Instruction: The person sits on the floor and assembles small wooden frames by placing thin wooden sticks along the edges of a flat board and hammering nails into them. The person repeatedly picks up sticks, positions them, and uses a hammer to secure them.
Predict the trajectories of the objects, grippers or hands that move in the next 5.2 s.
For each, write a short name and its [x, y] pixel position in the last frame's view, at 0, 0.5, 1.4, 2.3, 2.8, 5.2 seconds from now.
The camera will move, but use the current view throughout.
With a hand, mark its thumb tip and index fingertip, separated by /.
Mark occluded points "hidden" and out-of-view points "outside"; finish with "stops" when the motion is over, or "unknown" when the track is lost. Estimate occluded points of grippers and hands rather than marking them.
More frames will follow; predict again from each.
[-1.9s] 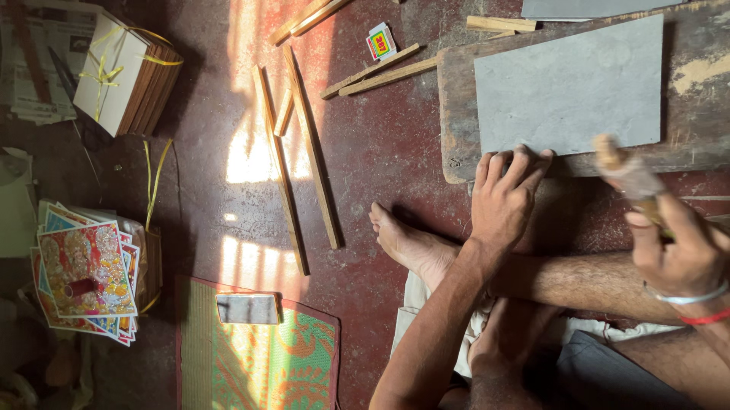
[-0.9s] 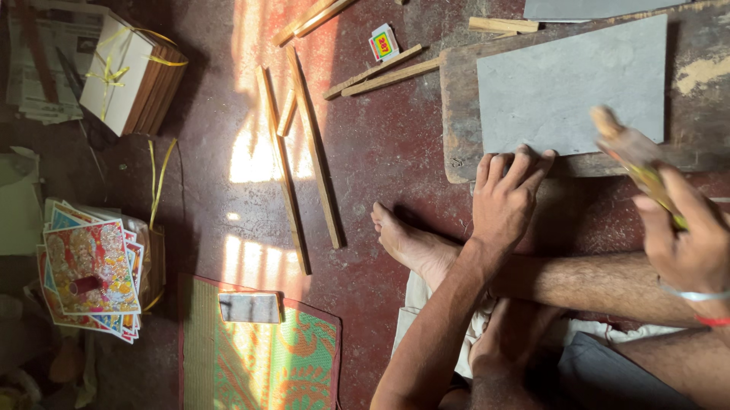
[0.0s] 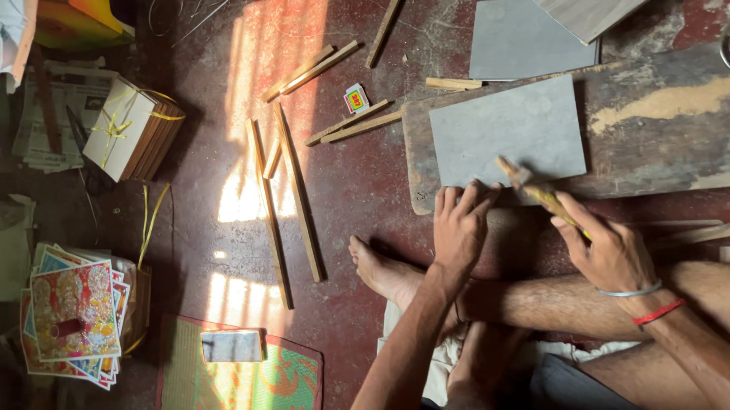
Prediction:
small hammer with wooden handle: [543, 197] [566, 186] [543, 190] [654, 175] [726, 111] hidden
light grey backed frame: [508, 132] [508, 136] [507, 134] [520, 141] [518, 121] [420, 82]
left hand: [479, 208]/[496, 183] [478, 208]/[493, 185] [478, 207]/[493, 184] [490, 213]/[503, 190] [454, 178]/[445, 156] [386, 80]/[385, 76]
right hand: [560, 225]/[563, 195] [576, 216]/[584, 187] [564, 220]/[571, 191] [648, 199]/[664, 176] [687, 163]/[699, 139] [605, 166]/[600, 171]

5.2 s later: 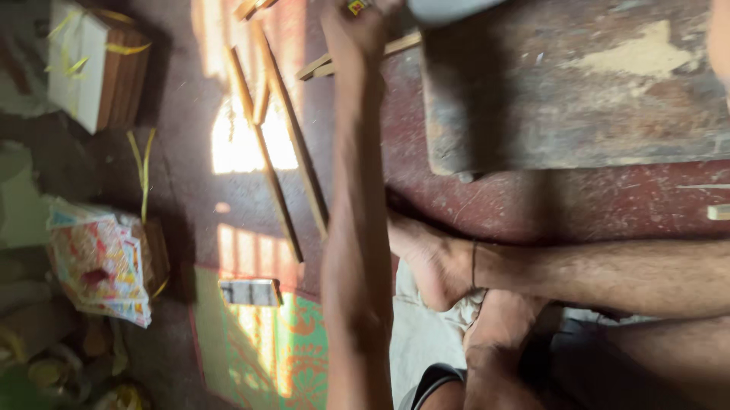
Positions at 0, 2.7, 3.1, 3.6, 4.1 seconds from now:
long wooden stick: [293, 134] [315, 92] [305, 81] [288, 94] [288, 94]
left hand: [402, 7]/[399, 0] [325, 180]/[320, 174] [334, 154]/[324, 139] [413, 32]/outside outside
right hand: [688, 106]/[677, 110] [673, 150]/[664, 142] [680, 147]/[669, 137] [700, 143]/[692, 128] [712, 134]/[705, 107]

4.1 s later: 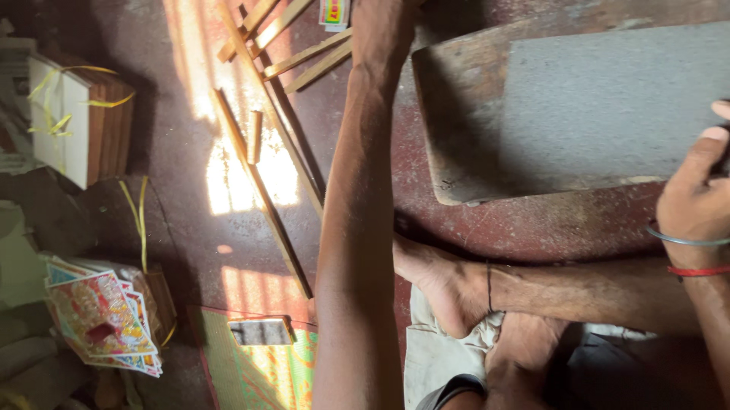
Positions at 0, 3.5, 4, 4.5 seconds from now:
thin wooden stick: [308, 54] [381, 152] [394, 172] [359, 202]
left hand: [403, 9]/outside [348, 142]/[334, 116] [348, 161]/[339, 140] [312, 175]/[270, 155]

